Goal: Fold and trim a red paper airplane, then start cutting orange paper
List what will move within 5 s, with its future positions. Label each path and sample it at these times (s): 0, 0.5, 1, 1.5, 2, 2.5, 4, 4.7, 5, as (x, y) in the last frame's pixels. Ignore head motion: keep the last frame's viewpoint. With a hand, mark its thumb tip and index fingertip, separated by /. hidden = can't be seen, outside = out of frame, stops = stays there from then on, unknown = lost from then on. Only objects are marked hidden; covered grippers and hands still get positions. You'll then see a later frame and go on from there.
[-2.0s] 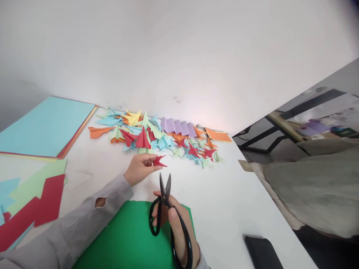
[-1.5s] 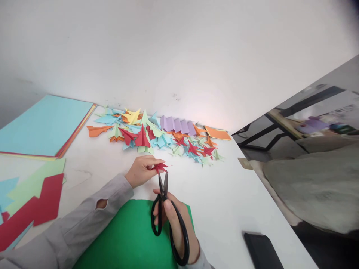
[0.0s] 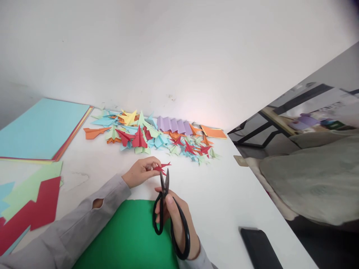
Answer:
black scissors: (168, 211) (169, 209) (181, 206) (179, 203) (181, 200) (180, 205) (169, 207) stops
left hand: (162, 172)/(161, 169) (158, 165)/(157, 166) (164, 176)/(156, 170) (159, 170)/(157, 172) (158, 168)/(157, 171) (161, 170)/(154, 162) (160, 169)/(164, 166) stops
right hand: (166, 193)/(154, 190) (170, 191)/(155, 190) (187, 187)/(167, 184) (175, 185)/(168, 182) (176, 183)/(171, 179) (176, 190)/(168, 182) (162, 192)/(155, 187) (162, 190)/(154, 192) (161, 192)/(155, 191)

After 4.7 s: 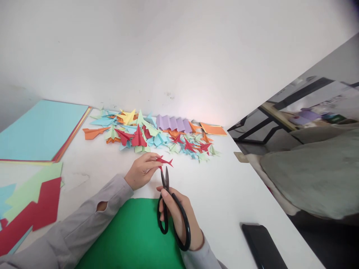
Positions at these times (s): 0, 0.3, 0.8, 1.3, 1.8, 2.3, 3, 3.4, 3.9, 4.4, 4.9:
left hand: (158, 167)/(165, 166) (159, 165)/(163, 164) (160, 165)/(159, 161) stops
right hand: (162, 188)/(154, 191) (161, 190)/(155, 190) (162, 191)/(155, 190) (161, 192)/(155, 192) (161, 192)/(154, 196) (162, 192)/(162, 213) (162, 191)/(164, 215) (164, 191)/(162, 213) (166, 189)/(154, 196) stops

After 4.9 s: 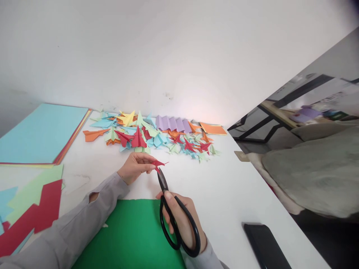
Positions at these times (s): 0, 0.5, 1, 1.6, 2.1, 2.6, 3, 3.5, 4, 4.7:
black scissors: (173, 209) (173, 209) (173, 209) (172, 209) (169, 209) (169, 209) (165, 207) (164, 206) (167, 208) (169, 208)
right hand: (165, 191)/(154, 199) (165, 189)/(155, 199) (164, 190)/(154, 200) (165, 190)/(155, 201) (163, 190)/(152, 195) (168, 191)/(152, 196) (157, 195)/(151, 194) (165, 189)/(150, 192) (166, 190)/(151, 193) (161, 190)/(162, 215)

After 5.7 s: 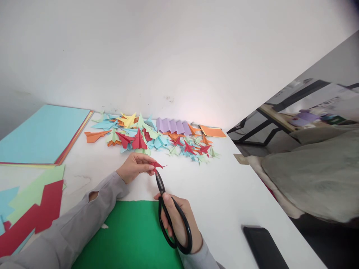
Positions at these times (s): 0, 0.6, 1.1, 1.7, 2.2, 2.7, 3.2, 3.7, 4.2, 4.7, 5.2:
black scissors: (169, 209) (169, 210) (169, 209) (180, 203) (184, 181) (187, 184) stops
small red paper airplane: (156, 166) (157, 165) (157, 166) (149, 155) (150, 153) (152, 158) (149, 154) (151, 155) (151, 157) (153, 158) (154, 157)
left hand: (155, 168)/(156, 163) (156, 168)/(156, 163) (155, 168)/(156, 162) (149, 156)/(148, 151) (148, 153)/(148, 152) (151, 157)/(151, 156) (149, 154)/(147, 153) (151, 154)/(148, 153) (150, 154)/(149, 154) (154, 156)/(154, 157) (155, 160)/(156, 151)
right hand: (163, 190)/(152, 199) (163, 191)/(152, 199) (162, 191)/(153, 200) (167, 190)/(171, 187) (186, 183)/(186, 179) (156, 166)/(155, 161) (161, 157)/(159, 165) (154, 161)/(154, 161) (153, 162)/(154, 161) (156, 159)/(156, 159) (157, 159)/(157, 154)

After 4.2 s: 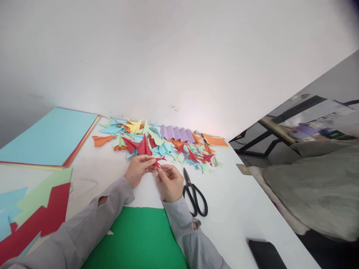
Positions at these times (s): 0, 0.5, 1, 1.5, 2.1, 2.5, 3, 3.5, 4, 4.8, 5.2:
left hand: (157, 160)/(155, 160) (161, 163)/(160, 163) (162, 166)/(162, 157) (163, 170)/(163, 161) (160, 167)/(162, 158) (161, 169)/(160, 152) (160, 170)/(164, 165) (160, 169)/(163, 169) (160, 169)/(160, 154) (161, 169)/(156, 151) (161, 163)/(156, 152)
right hand: (159, 168)/(160, 167) (162, 166)/(162, 166) (163, 165)/(163, 160) (163, 166)/(161, 165) (163, 166)/(161, 163) (164, 167)/(160, 166) (163, 167)/(162, 168) (163, 168)/(162, 170) (163, 168)/(162, 171) (160, 170)/(160, 171) (160, 169)/(159, 169)

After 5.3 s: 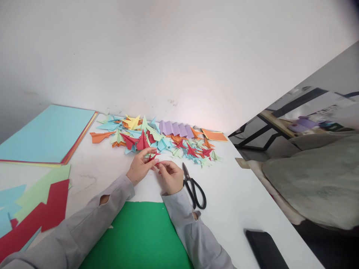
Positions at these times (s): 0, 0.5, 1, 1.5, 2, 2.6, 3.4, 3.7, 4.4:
left hand: (160, 160)/(157, 149) (160, 163)/(157, 150) (160, 162)/(163, 153) (157, 162)/(161, 160) (157, 162)/(162, 162) (156, 163)/(162, 163) (159, 163)/(161, 164) (157, 162)/(161, 164) (158, 163)/(159, 166)

